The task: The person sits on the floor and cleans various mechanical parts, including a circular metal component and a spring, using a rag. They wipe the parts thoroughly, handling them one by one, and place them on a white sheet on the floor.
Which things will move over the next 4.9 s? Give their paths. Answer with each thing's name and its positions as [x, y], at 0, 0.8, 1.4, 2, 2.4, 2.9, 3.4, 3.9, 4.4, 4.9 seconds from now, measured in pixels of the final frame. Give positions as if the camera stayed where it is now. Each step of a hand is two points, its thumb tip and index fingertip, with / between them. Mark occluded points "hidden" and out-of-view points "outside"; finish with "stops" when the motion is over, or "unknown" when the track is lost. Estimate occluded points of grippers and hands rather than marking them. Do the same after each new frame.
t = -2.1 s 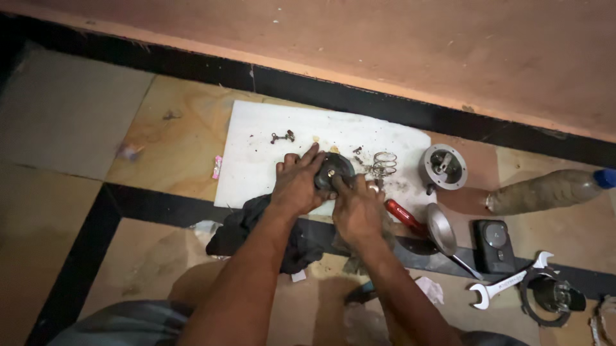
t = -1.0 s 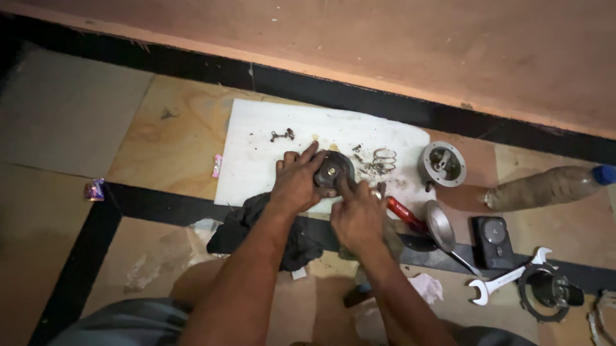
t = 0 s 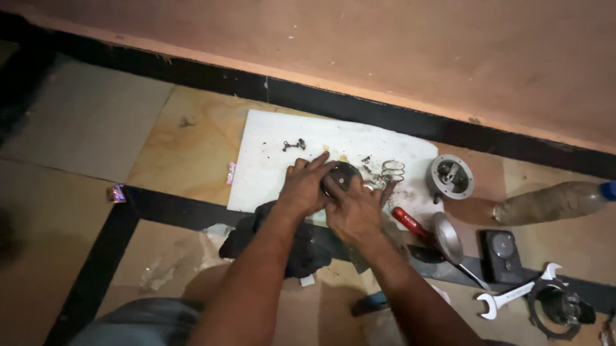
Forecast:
round black metal disc: [341, 180] [336, 180] [340, 180] [341, 178] [342, 180] [341, 179] [343, 180] [328, 187] stops
dirty olive-grey rag: [383, 240] [383, 240] [383, 240] [383, 240] [383, 240] [383, 240] [383, 240] [383, 240] [398, 238] [392, 239]
flat dark brown strip: [386, 193] [383, 192] [387, 185] [389, 182] [391, 185] [389, 187] [399, 196] [396, 196] stops
left hand: [329, 201]/[335, 160] [326, 205]/[332, 160] [328, 211]/[331, 161] [330, 209]/[333, 159] [331, 210]/[332, 161] [331, 207]/[334, 159] [335, 185]/[327, 145] [319, 173]/[328, 160] [315, 198]/[330, 171] [325, 204]/[326, 171]
right hand: [332, 205]/[329, 177] [324, 208]/[321, 173] [354, 222]/[340, 192] [358, 220]/[338, 193] [357, 216]/[353, 181] [334, 204]/[351, 169] [353, 205]/[349, 183] [359, 197]/[356, 179] [336, 186]/[333, 172] [337, 178]/[337, 166]

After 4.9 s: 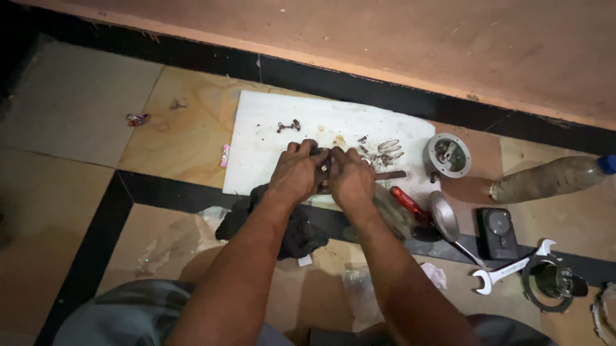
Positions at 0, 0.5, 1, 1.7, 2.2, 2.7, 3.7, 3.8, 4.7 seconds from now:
dirty olive-grey rag: [387, 213] [388, 209] [382, 209] [385, 208] [380, 212] [365, 215] [380, 211] [383, 210] [387, 209]
left hand: [322, 187]/[323, 155] [320, 179]/[327, 152] [316, 178]/[319, 148] [321, 183]/[313, 129] [319, 181]/[314, 135] [320, 199]/[326, 147] [322, 191]/[318, 145] stops
right hand: [334, 162]/[334, 149] [335, 158]/[329, 155] [328, 155]/[324, 146] [335, 180]/[334, 170] [330, 181]/[330, 170] [350, 147]/[350, 143] [336, 170]/[334, 164] [337, 183]/[337, 176] [336, 173]/[333, 161]

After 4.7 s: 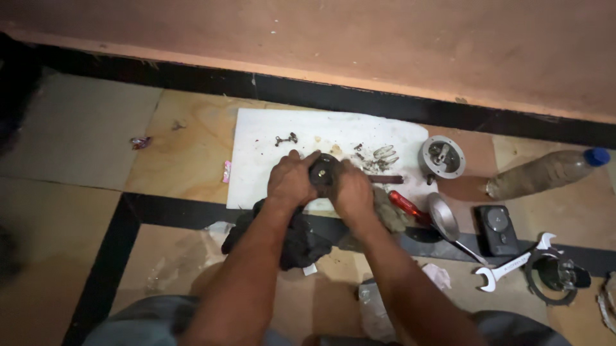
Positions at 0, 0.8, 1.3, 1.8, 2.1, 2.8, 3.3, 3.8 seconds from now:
dirty olive-grey rag: [381, 211] [359, 217] [378, 211] [386, 209] [379, 217] [378, 222] [379, 220] [365, 222]
left hand: [327, 195]/[317, 153] [342, 194]/[312, 153] [319, 196]/[319, 157] [316, 196]/[319, 159] [318, 192]/[318, 157] [326, 194]/[320, 155] [324, 192]/[321, 155] [323, 189]/[321, 156]
right hand: [334, 180]/[330, 168] [356, 176]/[354, 168] [335, 165]/[333, 159] [337, 159]/[337, 155] [334, 184]/[331, 174] [336, 181]/[335, 175] [338, 186]/[334, 177] [341, 175]/[341, 170]

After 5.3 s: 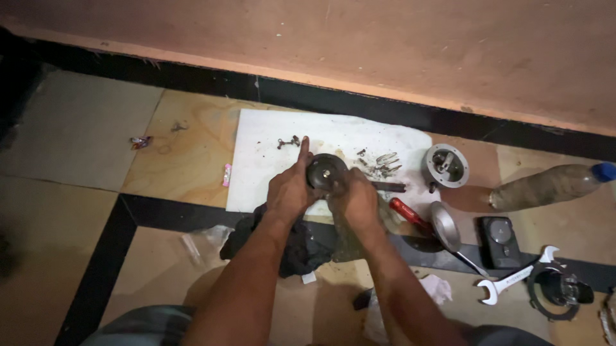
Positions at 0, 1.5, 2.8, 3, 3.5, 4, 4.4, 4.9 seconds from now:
round black metal disc: [326, 174] [322, 174] [328, 174] [329, 174] [338, 164] [366, 168] stops
dirty olive-grey rag: [352, 225] [345, 227] [348, 251] [366, 236] [381, 221] [376, 231] [368, 233] [366, 240]
left hand: [325, 195]/[302, 134] [328, 202]/[308, 142] [330, 202]/[314, 142] [328, 200]/[310, 143] [333, 179]/[330, 145] [353, 164]/[353, 129] [324, 153]/[347, 127] [317, 156]/[358, 133]
right hand: [336, 182]/[340, 177] [334, 164]/[333, 156] [343, 209]/[339, 198] [380, 208]/[373, 189] [427, 190]/[414, 175] [392, 187]/[398, 169] [373, 196]/[368, 186] [369, 207]/[364, 190]

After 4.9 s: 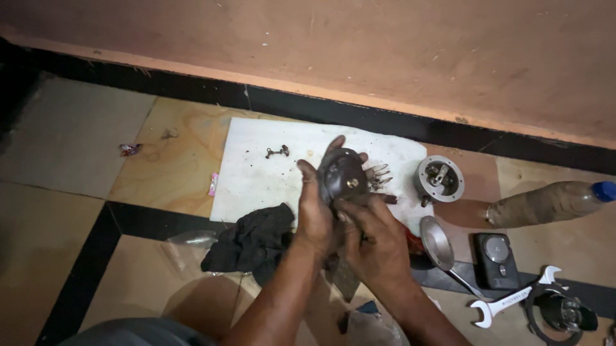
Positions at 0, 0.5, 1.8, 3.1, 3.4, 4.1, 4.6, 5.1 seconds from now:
round black metal disc: [345, 179] [348, 176] [349, 171] [361, 183] [371, 196] [357, 196] [376, 193] [367, 196]
dirty olive-grey rag: [344, 256] [345, 254] [366, 229] [366, 233] [367, 243] [358, 245] [365, 246] [368, 240]
left hand: [294, 167]/[340, 143] [305, 165]/[353, 143] [332, 150]/[362, 134] [322, 157]/[380, 150] [348, 165]/[386, 165] [335, 166]/[377, 167] [365, 170]/[380, 175] [330, 160]/[385, 171]
right hand: [348, 221]/[342, 203] [352, 212]/[346, 198] [389, 180]/[389, 175] [392, 182]/[396, 171] [389, 176]/[390, 173] [366, 194]/[361, 180] [384, 182]/[385, 177] [406, 177]/[406, 168]

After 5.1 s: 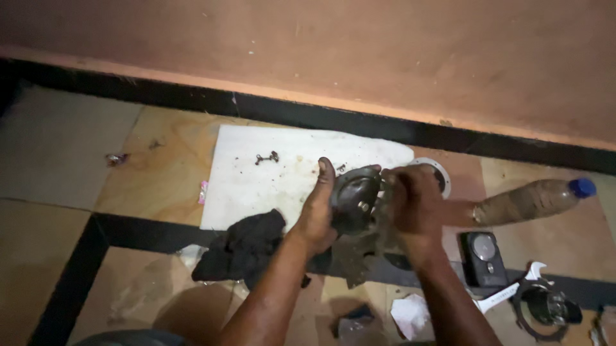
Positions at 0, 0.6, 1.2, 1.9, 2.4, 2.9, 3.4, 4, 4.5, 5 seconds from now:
round black metal disc: [357, 200] [349, 195] [355, 200] [352, 207] [356, 210] [353, 216] [352, 210] [356, 204] [351, 206] [345, 206]
left hand: [320, 166]/[374, 176] [334, 200]/[360, 175] [352, 204]/[370, 197] [347, 199]/[362, 199] [348, 202]/[366, 199] [353, 208]/[358, 216] [353, 210]/[366, 199] [352, 212]/[360, 193] [352, 216]/[359, 185] [356, 211]/[365, 187]
right hand: [395, 180]/[395, 172] [377, 187]/[376, 179] [381, 195]/[370, 179] [376, 187]/[373, 172] [380, 192]/[372, 177] [366, 200]/[356, 188] [369, 203]/[354, 191] [380, 194]/[368, 179] [368, 201]/[356, 190] [363, 205]/[350, 194]

